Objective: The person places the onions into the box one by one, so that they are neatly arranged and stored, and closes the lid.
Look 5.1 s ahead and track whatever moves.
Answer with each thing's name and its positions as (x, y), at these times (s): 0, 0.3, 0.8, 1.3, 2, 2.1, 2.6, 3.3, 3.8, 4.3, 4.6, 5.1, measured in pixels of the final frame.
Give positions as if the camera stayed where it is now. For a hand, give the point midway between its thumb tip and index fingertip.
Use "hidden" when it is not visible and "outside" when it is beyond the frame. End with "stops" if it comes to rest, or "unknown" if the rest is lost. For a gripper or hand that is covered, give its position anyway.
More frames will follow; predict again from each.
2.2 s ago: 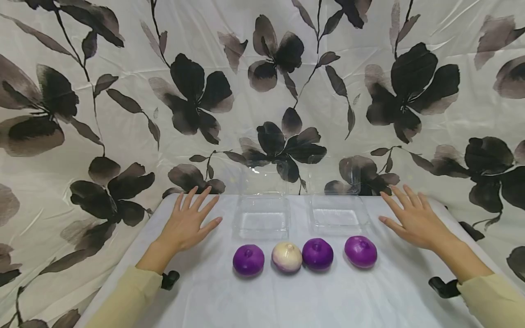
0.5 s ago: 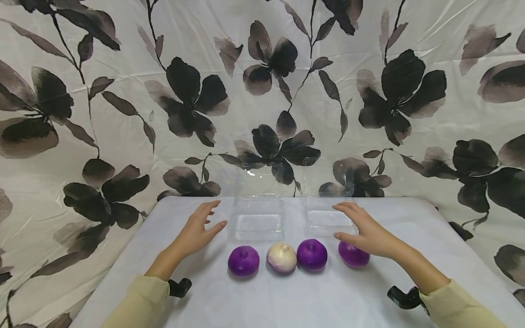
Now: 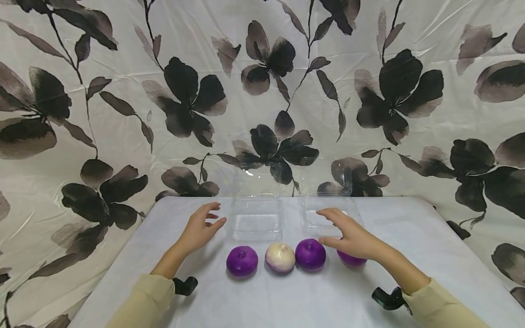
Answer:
white onion: (280, 258) (280, 258) (280, 258) (280, 258) (278, 257) (278, 257) (277, 257) (276, 246) (273, 233) (268, 222) (261, 216) (254, 214)
left hand: (216, 211) (217, 211) (220, 214) (220, 216) (222, 219) stops
right hand: (308, 224) (299, 226) (285, 234) (274, 246) (267, 254) (266, 255) (265, 255) (264, 244) (262, 232) (257, 220) (251, 213) (244, 211)

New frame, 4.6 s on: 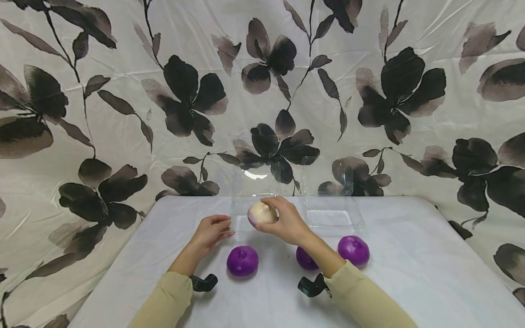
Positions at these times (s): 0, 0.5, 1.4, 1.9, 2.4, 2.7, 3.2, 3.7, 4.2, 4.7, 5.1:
white onion: (262, 216) (254, 214) (246, 217) stops
right hand: (251, 213) (244, 211) (236, 214) (236, 216) (236, 216) (236, 215) (240, 213) (246, 216) (249, 229) (244, 244) (238, 251)

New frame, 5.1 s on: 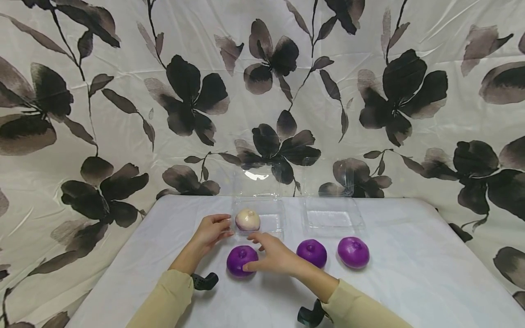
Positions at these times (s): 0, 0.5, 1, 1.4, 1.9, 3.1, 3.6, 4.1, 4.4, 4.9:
purple onion: (242, 261) (241, 261) (240, 261) (243, 258) (254, 248) (273, 212) (270, 212) (269, 215) stops
right hand: (239, 251) (233, 256) (231, 258) (233, 254) (245, 244) (264, 210) (260, 211) (259, 215) stops

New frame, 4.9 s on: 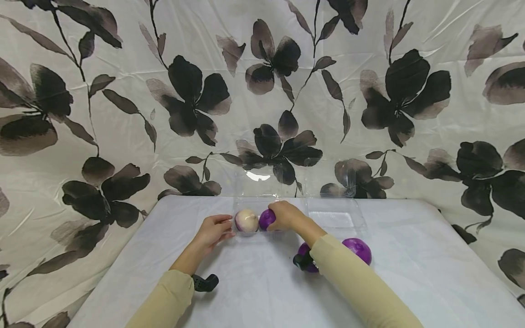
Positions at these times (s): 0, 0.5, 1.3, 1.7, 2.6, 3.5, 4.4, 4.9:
right hand: (261, 219) (265, 210) (278, 182) (276, 182) (276, 179) (278, 184) (279, 199) (279, 209)

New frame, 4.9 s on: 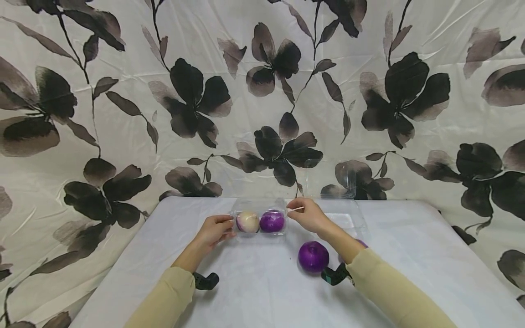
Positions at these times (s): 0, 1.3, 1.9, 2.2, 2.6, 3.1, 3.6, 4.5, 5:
right hand: (280, 210) (280, 220) (279, 223) (278, 223) (277, 223) (278, 224) (277, 224) (284, 219) (297, 216)

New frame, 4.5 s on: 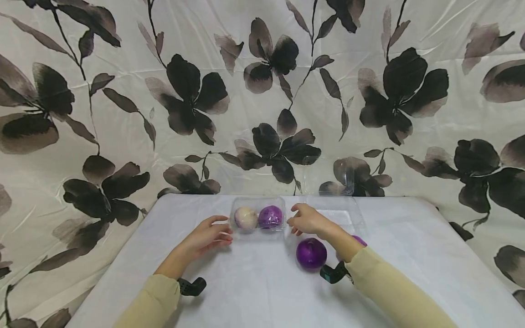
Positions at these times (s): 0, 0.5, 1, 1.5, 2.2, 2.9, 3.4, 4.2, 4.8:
left hand: (221, 221) (216, 220) (223, 214) (250, 210) (279, 201) (299, 196) (298, 198) (298, 213) (297, 216)
right hand: (282, 216) (295, 213) (314, 215) (332, 220) (342, 231) (344, 237) (342, 239) (340, 244) (341, 246)

